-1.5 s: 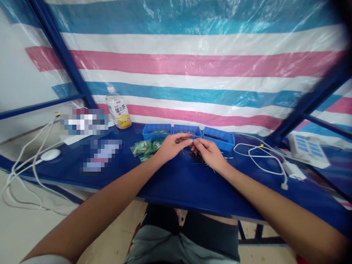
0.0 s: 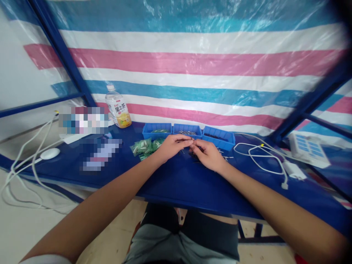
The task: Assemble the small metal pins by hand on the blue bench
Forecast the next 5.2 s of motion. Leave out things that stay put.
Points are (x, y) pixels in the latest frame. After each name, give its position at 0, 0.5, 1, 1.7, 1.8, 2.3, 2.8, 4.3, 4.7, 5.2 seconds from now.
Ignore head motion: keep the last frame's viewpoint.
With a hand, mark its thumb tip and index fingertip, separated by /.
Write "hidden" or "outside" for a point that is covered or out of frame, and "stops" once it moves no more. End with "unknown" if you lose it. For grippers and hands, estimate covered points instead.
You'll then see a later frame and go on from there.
small metal pin: (193, 142) (195, 143) (194, 141) (192, 140) (192, 140) (193, 140) (191, 138) (192, 142) (188, 136) hidden
left hand: (193, 143)/(193, 140) (194, 145)/(194, 142) (193, 143)/(193, 140) (192, 143)/(191, 141) (192, 143)/(191, 140) (192, 142)/(192, 140) (190, 139)/(190, 135) (192, 143)/(192, 138) (188, 138)/(188, 134) (188, 139)/(189, 135)
right hand: (192, 146)/(192, 153) (193, 144)/(191, 148) (192, 146)/(191, 151) (194, 142)/(192, 143) (194, 141)/(193, 144) (192, 145)/(189, 144) (193, 144)/(191, 141) (192, 144)/(190, 145) (203, 132)/(202, 136) (189, 154)/(186, 147)

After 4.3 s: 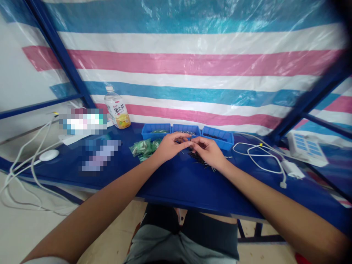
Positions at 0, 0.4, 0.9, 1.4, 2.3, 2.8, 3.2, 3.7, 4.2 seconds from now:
small metal pin: (191, 142) (187, 136) hidden hidden hidden hidden hidden hidden hidden
left hand: (192, 144)/(191, 138) (187, 138)/(187, 134) (187, 139)/(188, 135) (189, 141)/(190, 138) (190, 143)/(193, 139) (189, 141)/(190, 134) (189, 141)/(190, 133) (189, 141)/(192, 138) (190, 144)/(185, 140)
right hand: (191, 144)/(190, 145) (202, 132)/(201, 136) (189, 154)/(185, 148) (191, 153)/(187, 151) (195, 145)/(193, 144) (191, 147)/(190, 145) (194, 144)/(192, 133) (193, 146)/(189, 143) (197, 141)/(193, 134)

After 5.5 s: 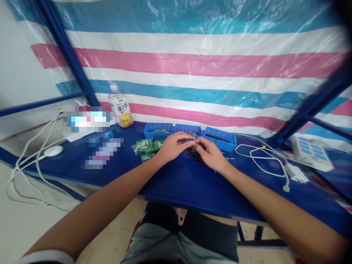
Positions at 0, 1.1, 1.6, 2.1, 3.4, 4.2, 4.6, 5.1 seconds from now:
left hand: (193, 142)/(195, 140) (191, 139)/(192, 139) (190, 136)/(190, 136) (189, 137)/(190, 137) (194, 147)/(198, 142) (190, 144)/(183, 140) (190, 144)/(185, 138) (193, 144)/(192, 136)
right hand: (194, 144)/(192, 146) (196, 138)/(194, 141) (191, 151)/(190, 147) (193, 154)/(188, 152) (196, 145)/(193, 145) (193, 144)/(193, 139) (193, 146)/(192, 145) (193, 145)/(191, 146)

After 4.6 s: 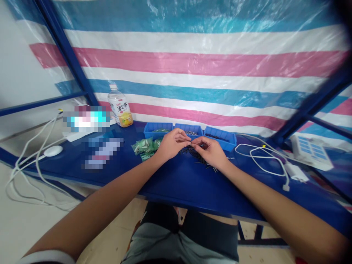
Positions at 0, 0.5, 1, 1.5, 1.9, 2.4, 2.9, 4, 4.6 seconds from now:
left hand: (190, 143)/(185, 138) (194, 143)/(192, 135) (194, 145)/(195, 142) (193, 141)/(194, 140) (193, 141)/(193, 137) (192, 140)/(193, 137) (192, 141)/(193, 139) (193, 142)/(192, 132) (193, 143)/(195, 139)
right hand: (193, 145)/(192, 144) (193, 145)/(191, 146) (193, 146)/(191, 144) (193, 144)/(191, 147) (205, 131)/(202, 135) (192, 154)/(191, 152) (195, 150)/(191, 151) (196, 145)/(193, 137) (194, 145)/(192, 142)

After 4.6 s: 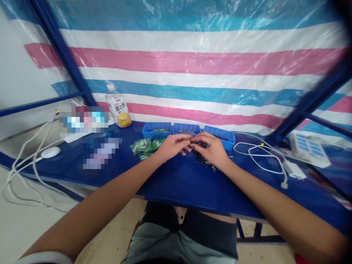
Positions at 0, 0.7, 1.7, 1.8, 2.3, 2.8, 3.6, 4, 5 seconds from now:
left hand: (192, 142)/(193, 138) (191, 149)/(189, 129) (191, 142)/(188, 128) (192, 142)/(189, 128) (192, 141)/(193, 139) (192, 141)/(193, 138) (189, 138)/(189, 135) (189, 138)/(190, 135) (190, 140)/(191, 138)
right hand: (193, 145)/(191, 142) (191, 145)/(190, 142) (189, 148)/(190, 148) (190, 147)/(190, 147) (191, 145)/(191, 145) (194, 141)/(190, 146) (206, 129)/(201, 134) (192, 152)/(194, 150) (196, 144)/(194, 144)

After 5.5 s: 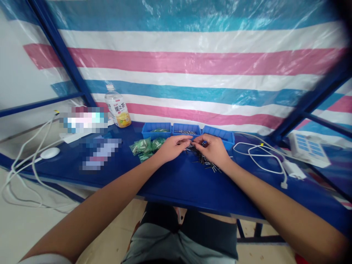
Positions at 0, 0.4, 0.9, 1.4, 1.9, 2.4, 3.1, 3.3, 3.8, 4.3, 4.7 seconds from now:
left hand: (190, 143)/(193, 138) (188, 143)/(190, 139) (189, 144)/(183, 125) (190, 144)/(188, 129) (191, 142)/(192, 140) (192, 143)/(192, 141) (192, 142)/(192, 140) (193, 144)/(193, 140) (193, 146)/(195, 143) (192, 141)/(192, 139) (192, 143)/(191, 141)
right hand: (194, 143)/(194, 143) (192, 146)/(188, 145) (192, 144)/(190, 139) (189, 148)/(189, 148) (191, 145)/(191, 148) (191, 145)/(191, 149) (191, 145)/(190, 152) (191, 146)/(191, 152) (192, 145)/(189, 148) stops

